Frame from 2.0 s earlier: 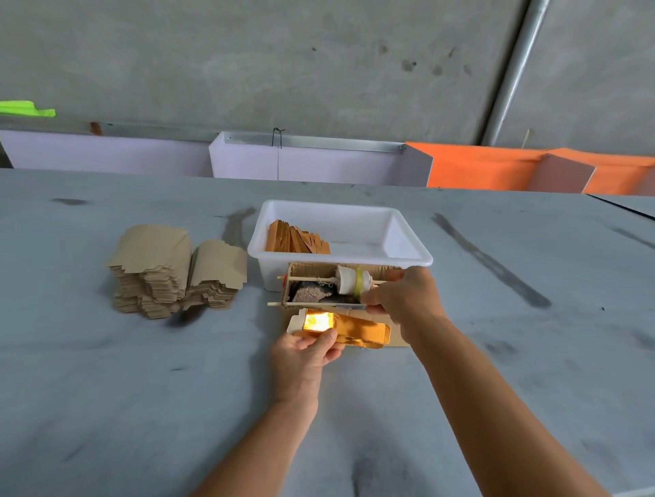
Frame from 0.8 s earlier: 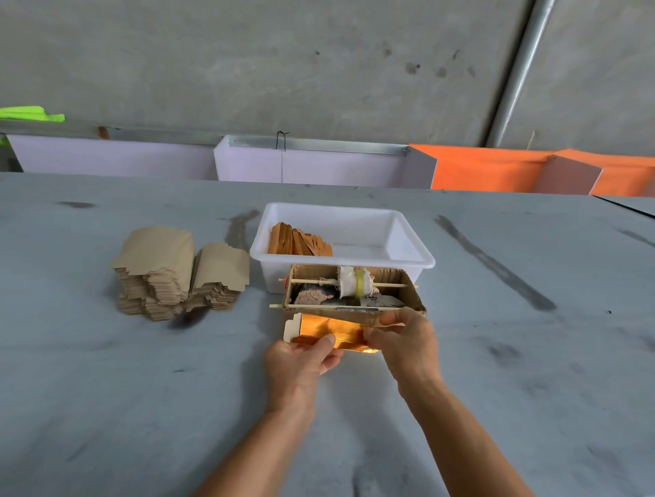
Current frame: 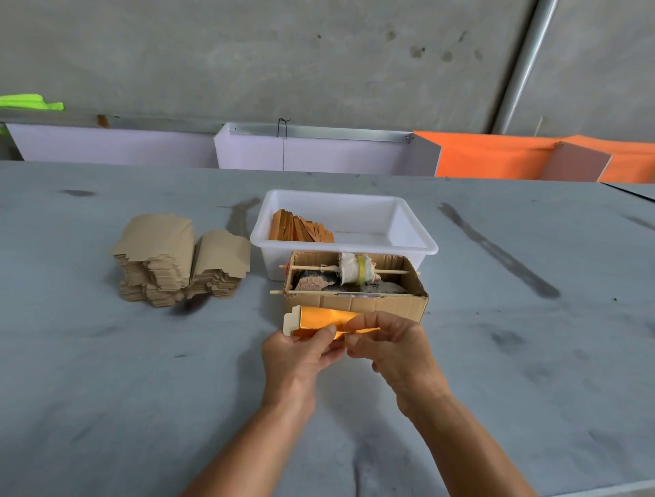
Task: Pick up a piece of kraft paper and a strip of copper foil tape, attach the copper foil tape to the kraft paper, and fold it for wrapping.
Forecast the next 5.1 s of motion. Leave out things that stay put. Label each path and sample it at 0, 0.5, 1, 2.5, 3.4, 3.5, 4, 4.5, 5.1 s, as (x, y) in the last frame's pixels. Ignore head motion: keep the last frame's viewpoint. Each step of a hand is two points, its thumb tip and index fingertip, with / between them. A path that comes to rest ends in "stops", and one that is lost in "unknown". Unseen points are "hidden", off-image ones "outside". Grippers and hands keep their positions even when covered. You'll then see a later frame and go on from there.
folded copper foil paper sleeve: (336, 322) (336, 323) (336, 327) (346, 330) (351, 336) (351, 336) (368, 336) (346, 321) (296, 245)
left hand: (334, 329)/(332, 322) (334, 331)/(333, 328) (334, 333)/(332, 334) (348, 320)/(331, 324) (354, 335)/(334, 334) (354, 334)/(336, 332) (354, 344)/(344, 339) (339, 318)/(335, 315) (293, 256)/(291, 246)
right hand: (345, 340)/(345, 331) (341, 346)/(339, 334) (343, 352)/(339, 334) (348, 343)/(378, 331) (352, 359)/(355, 346) (354, 352)/(357, 344) (365, 341)/(375, 346) (339, 315)/(345, 317) (304, 257)/(312, 248)

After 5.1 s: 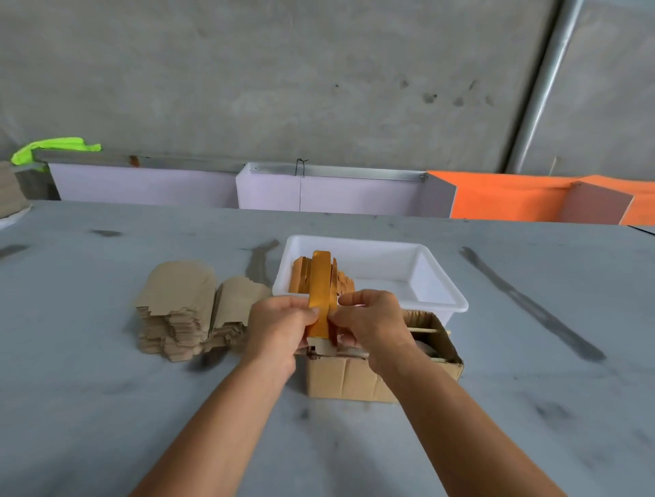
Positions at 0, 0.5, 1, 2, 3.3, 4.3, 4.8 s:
folded copper foil paper sleeve: (321, 299) (317, 262) (301, 262) hidden hidden hidden hidden
kraft paper blank with copper foil face: (242, 300) (242, 300) (242, 300) (242, 293) (324, 337) (362, 435) (362, 436)
left hand: (317, 311)/(316, 301) (299, 266)/(303, 250) (282, 277)/(299, 285) (194, 298)/(214, 272) (284, 308)/(282, 298) (323, 483)/(322, 487) (329, 447)/(325, 460)
right hand: (329, 312)/(337, 302) (329, 271)/(327, 270) (312, 265)/(306, 272) (239, 319)/(238, 314) (349, 317)/(349, 313) (402, 480)/(407, 485) (400, 465)/(417, 473)

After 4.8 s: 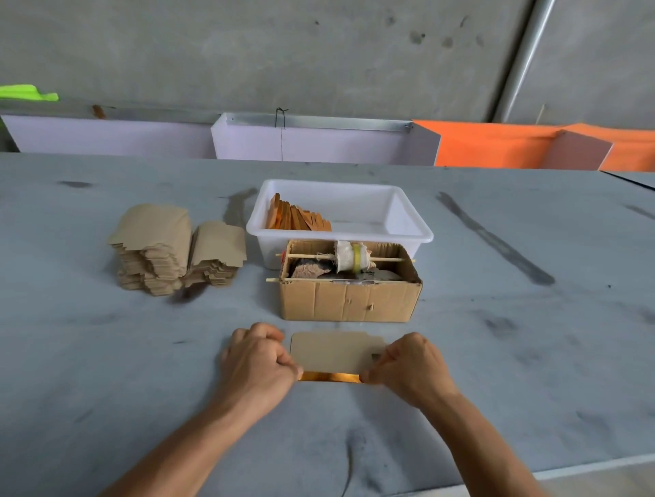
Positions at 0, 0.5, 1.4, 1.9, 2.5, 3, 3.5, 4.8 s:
kraft paper blank with copper foil face: (336, 357) (338, 357) (341, 354) (339, 359) (332, 370) stops
left hand: (303, 361)/(299, 371) (329, 400)/(321, 402) (317, 341)/(307, 319) (320, 337)/(314, 318) (313, 341)/(309, 323) (313, 333)/(316, 333) (314, 336)/(320, 329) (292, 359)/(302, 366)
right hand: (365, 372)/(379, 377) (371, 368)/(359, 374) (392, 369)/(373, 373) (397, 384)/(377, 389) (344, 365)/(348, 338) (361, 342)/(354, 343) (358, 339)/(349, 338) (390, 369)/(365, 371)

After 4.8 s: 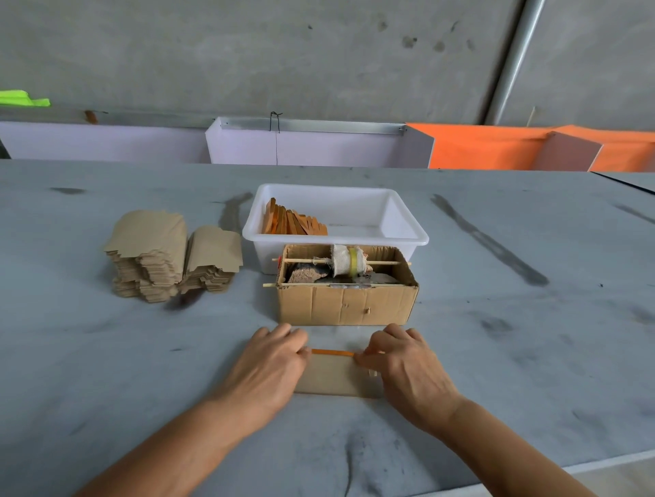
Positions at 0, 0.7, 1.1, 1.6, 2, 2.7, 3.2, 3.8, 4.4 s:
kraft paper blank with copper foil face: (334, 373) (338, 359) (340, 364) (340, 366) (335, 357) (327, 353) (334, 338) (331, 310) (346, 323)
left hand: (290, 365)/(300, 372) (320, 369)/(294, 381) (291, 386)/(296, 384) (299, 382)/(298, 384) (306, 360)/(305, 339) (305, 346)/(289, 328) (305, 332)/(302, 322) (305, 321)/(300, 311) (326, 332)/(309, 306)
right hand: (388, 373)/(363, 375) (374, 358)/(378, 364) (385, 374)/(373, 368) (388, 372)/(374, 369) (369, 362)/(365, 347) (364, 355)/(371, 332) (363, 342)/(371, 334) (369, 323)/(398, 309) (347, 333)/(357, 330)

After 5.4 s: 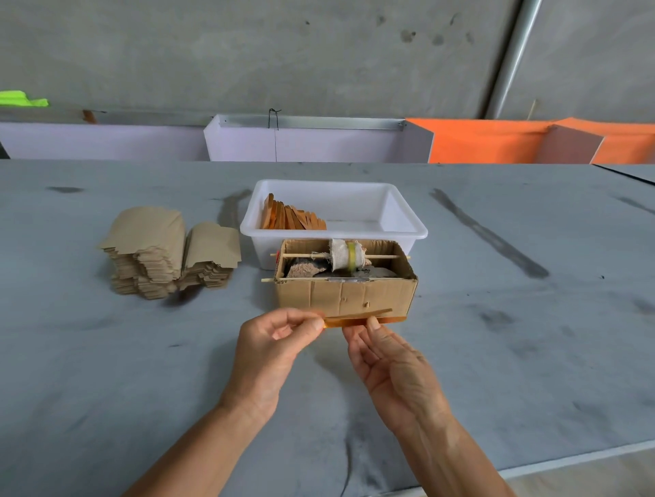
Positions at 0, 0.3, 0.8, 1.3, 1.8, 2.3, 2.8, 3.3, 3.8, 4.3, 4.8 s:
kraft paper blank with copper foil face: (348, 319) (347, 323) (340, 329) (347, 328) (343, 307) (329, 309) (322, 311) (318, 308) (319, 311) (321, 310) (330, 304)
left hand: (321, 323)/(325, 321) (325, 328)/(321, 320) (337, 347)/(334, 335) (344, 361)/(340, 332) (329, 314)/(321, 310) (324, 317)/(324, 311) (318, 320)/(313, 315) (316, 319)/(313, 315) (315, 321)/(313, 318) (316, 319)/(316, 316) (328, 313)/(326, 310)
right hand: (363, 323)/(355, 320) (353, 331)/(346, 330) (346, 337)/(341, 337) (349, 331)/(359, 344) (363, 318)/(365, 320) (359, 317)/(356, 321) (372, 255)/(368, 256) (350, 275)/(365, 263) (349, 270)/(367, 258) (353, 270)/(364, 257) (365, 268)/(370, 250)

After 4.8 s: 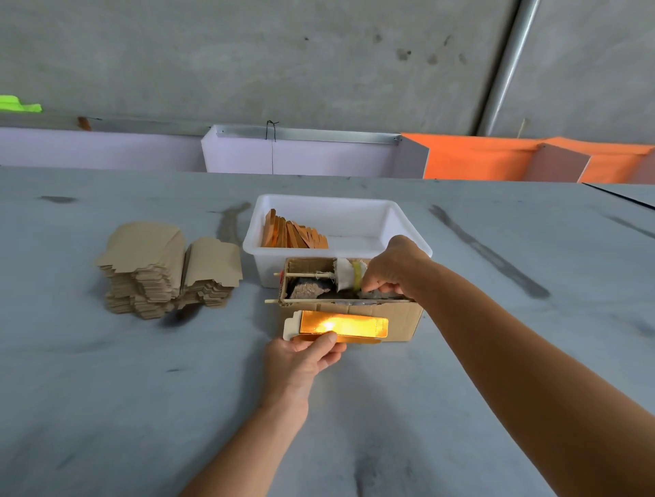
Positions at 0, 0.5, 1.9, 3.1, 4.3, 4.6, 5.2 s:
kraft paper blank with copper foil face: (337, 327) (339, 327) (307, 347) (322, 343) (319, 342) stops
left hand: (334, 336)/(333, 334) (335, 336)/(332, 329) (305, 356)/(301, 352) (321, 353)/(320, 349) (324, 350)/(320, 349) (323, 353)/(318, 351) (331, 348)/(311, 339)
right hand: (371, 289)/(377, 271) (361, 295)/(374, 281) (360, 315)/(381, 313) (378, 328)/(397, 328) (327, 355)/(349, 349) (325, 358)/(349, 350) (321, 359)/(337, 352)

